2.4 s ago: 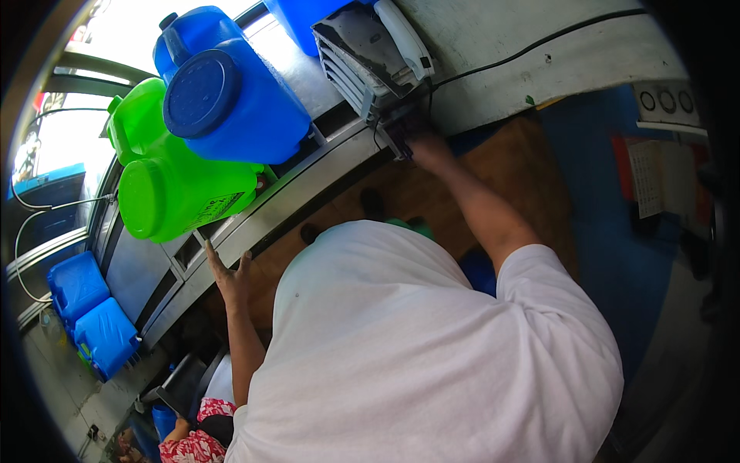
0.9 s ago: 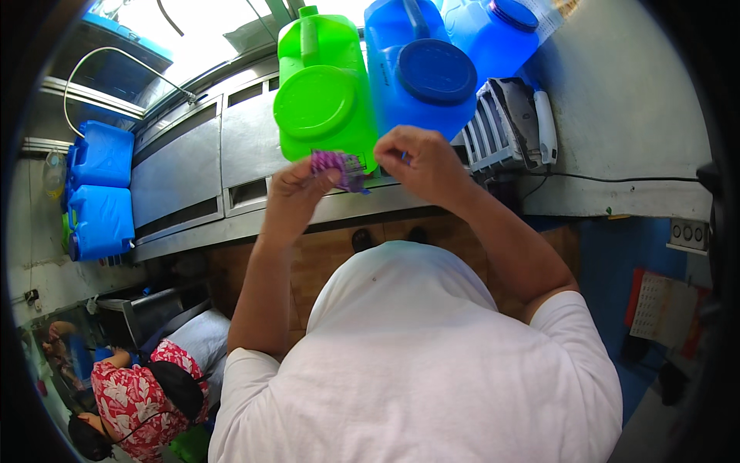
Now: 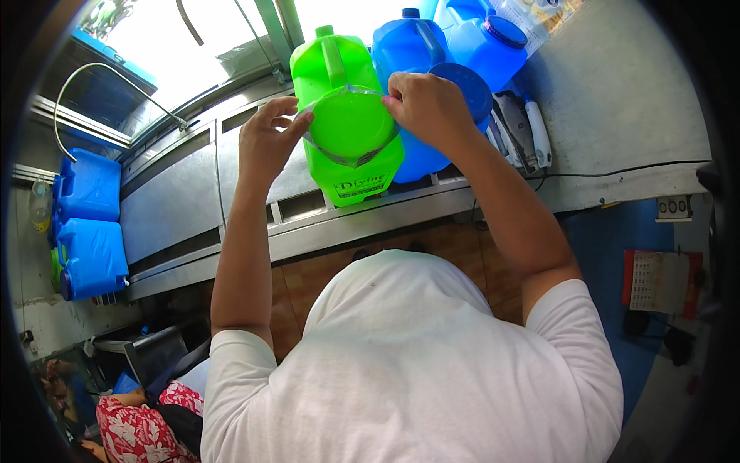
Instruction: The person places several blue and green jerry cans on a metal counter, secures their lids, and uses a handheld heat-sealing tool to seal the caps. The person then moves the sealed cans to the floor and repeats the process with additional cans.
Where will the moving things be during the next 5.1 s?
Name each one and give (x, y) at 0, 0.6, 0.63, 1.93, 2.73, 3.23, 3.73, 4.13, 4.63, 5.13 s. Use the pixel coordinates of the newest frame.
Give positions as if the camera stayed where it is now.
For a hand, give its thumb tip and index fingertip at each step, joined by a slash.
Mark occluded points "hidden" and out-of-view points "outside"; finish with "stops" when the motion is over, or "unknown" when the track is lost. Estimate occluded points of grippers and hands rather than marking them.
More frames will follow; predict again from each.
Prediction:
large purple shrink seal band: (350, 157) (373, 147) (374, 147) (365, 121) stops
large purple shrink seal band: hidden hidden hidden hidden (471, 158) (458, 120) (442, 119) (440, 118) (443, 122) (441, 113)
left hand: (311, 117)/(295, 104) (376, 142)/(368, 90) (376, 142)/(369, 89) (500, 152)/(496, 108) (477, 147)/(480, 143) (452, 135)/(440, 96) (418, 78)/(400, 72) (432, 76)/(405, 66) (471, 120)/(473, 71) (462, 117)/(463, 63)
right hand: (385, 102)/(399, 97) (510, 119)/(511, 119) (512, 136)/(513, 135) (496, 205)/(496, 209) (490, 151)/(487, 145) (497, 114)/(498, 113) (481, 69)/(482, 66) (471, 61)/(472, 56) (494, 218)/(494, 214) (495, 197)/(494, 186)

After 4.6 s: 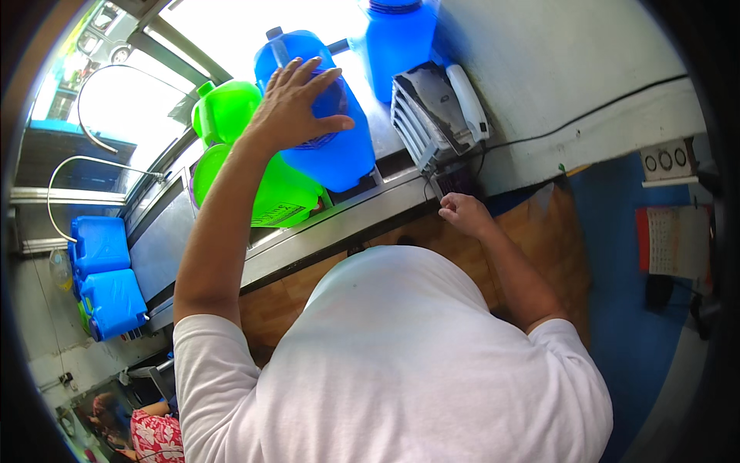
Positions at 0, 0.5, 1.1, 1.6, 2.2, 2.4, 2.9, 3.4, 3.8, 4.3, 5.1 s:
large purple shrink seal band: (318, 137) (320, 126) (317, 131) (296, 130) stops
purple faucet seal sleeve: hidden hidden hidden (450, 184) (360, 87) (354, 88) (367, 191) (373, 195) (380, 213) (364, 194) (360, 188)
left hand: (344, 123)/(333, 68) (336, 122)/(321, 64) (325, 120)/(313, 61) (363, 216)/(354, 196) (267, 221)/(250, 208) (258, 218)/(238, 207) (338, 222)/(337, 212) (357, 187)/(358, 187) (366, 208)/(364, 199) (353, 195)/(356, 195) (352, 195)/(356, 197)
right hand: (439, 208)/(442, 202) (448, 180)/(446, 168) (445, 173)/(444, 176) (449, 182)/(452, 183) (351, 91)/(349, 94) (345, 93)/(344, 97) (374, 193)/(364, 192) (393, 190)/(380, 193) (384, 208)/(378, 197) (364, 196)/(369, 195) (365, 180)/(366, 181)

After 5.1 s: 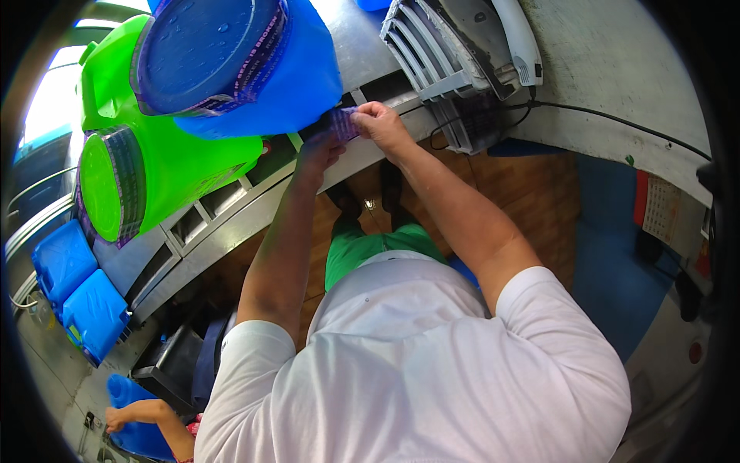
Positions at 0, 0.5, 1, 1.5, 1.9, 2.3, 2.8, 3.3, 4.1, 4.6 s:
purple faucet seal sleeve: (343, 124) (330, 119) (329, 114) (325, 111) (320, 104) (323, 107) (324, 105) (326, 108) hidden hidden
purple faucet seal sleeve: hidden hidden hidden hidden hidden hidden hidden (476, 133) (335, 171) (301, 170)
left hand: (333, 132)/(337, 133) (332, 126)/(332, 121) (330, 124)/(327, 120) (335, 119)/(336, 124) (335, 107)/(333, 109) (340, 114)/(338, 117) (342, 107)/(337, 108) (343, 110)/(331, 110) (330, 167)/(341, 164) (288, 172)/(293, 171)
right hand: (352, 115)/(353, 116) (332, 128)/(330, 117) (331, 125)/(329, 118) (436, 155)/(434, 145) (465, 136)/(467, 125) (460, 128)/(465, 118) (469, 120)/(470, 119) (478, 125)/(480, 121) (358, 169)/(352, 161) (303, 165)/(310, 161)

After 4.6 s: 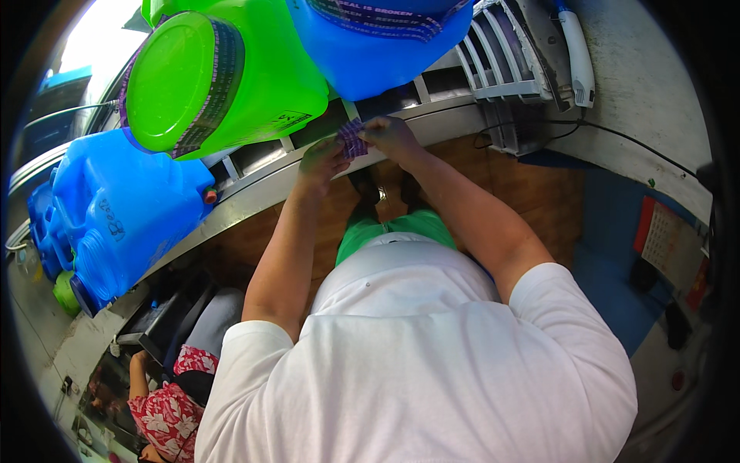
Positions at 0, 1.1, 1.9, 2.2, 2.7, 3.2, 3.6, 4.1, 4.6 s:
purple faucet seal sleeve: (351, 140) (320, 126) (327, 113) (323, 108) (316, 111) (320, 107) (324, 110) (331, 119) (331, 119)
left hand: (339, 139)/(343, 140) (322, 126)/(325, 128) (308, 122)/(304, 133) (304, 123)/(300, 135) (295, 117)/(298, 113) (298, 104)/(299, 109) (296, 108)/(300, 107) (312, 136)/(308, 142) (391, 154)/(376, 138)
right hand: (356, 135)/(361, 133) (332, 140)/(330, 127) (434, 173)/(431, 163) (451, 173)/(448, 164) (508, 138)/(504, 131) (531, 105)/(529, 100) (533, 138)/(535, 136) (524, 114)/(526, 110) (539, 110)/(542, 100)

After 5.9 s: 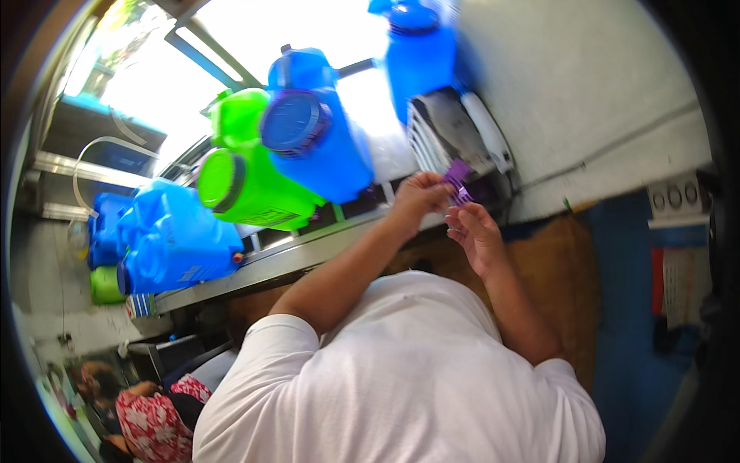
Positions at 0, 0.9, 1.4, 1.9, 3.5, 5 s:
small purple cap seal: (456, 174) (177, 92) (203, 91) (214, 93) (229, 99) (223, 98)
small purple cap seal: (461, 196) (314, 25) (316, 40) (324, 41) (306, 52) (307, 55)
left hand: (445, 185)/(442, 183) (195, 94)/(199, 95) (212, 97)/(214, 93) (218, 97)/(217, 97) (237, 98)/(239, 91) (230, 96)/(233, 88)
right hand: (462, 210)/(463, 208) (311, 19)/(310, 15) (305, 37)/(313, 29) (314, 36)/(321, 34) (299, 47)/(302, 46) (295, 57)/(297, 50)

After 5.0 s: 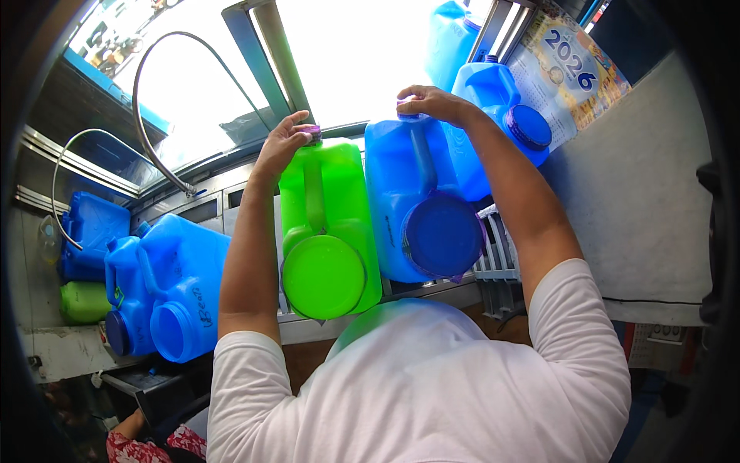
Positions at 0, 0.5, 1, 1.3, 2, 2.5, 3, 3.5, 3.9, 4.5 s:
small purple cap seal: (407, 108) (406, 107) (397, 102) (397, 102) (391, 103) (394, 108) (392, 106) stops
white handheld heat gun: hidden hidden (550, 238) (548, 233) (531, 227) (514, 156) (510, 143) (492, 131) stops
left hand: (313, 130)/(308, 115) (314, 130)/(308, 116) (308, 122)/(293, 104) (374, 95)/(361, 72) (396, 106)/(387, 90) (397, 109)/(383, 97) (400, 107)/(389, 95) (398, 104)/(386, 94) (400, 104)/(386, 96) (383, 104)/(379, 90)
right hand: (404, 111)/(398, 98) (401, 107)/(398, 88) (558, 206)/(569, 192) (546, 257)/(559, 240) (558, 240)/(538, 226) (546, 179)/(519, 157) (539, 155)/(515, 143) (514, 147)/(498, 129) (510, 139)/(492, 122) (514, 145)/(494, 125)

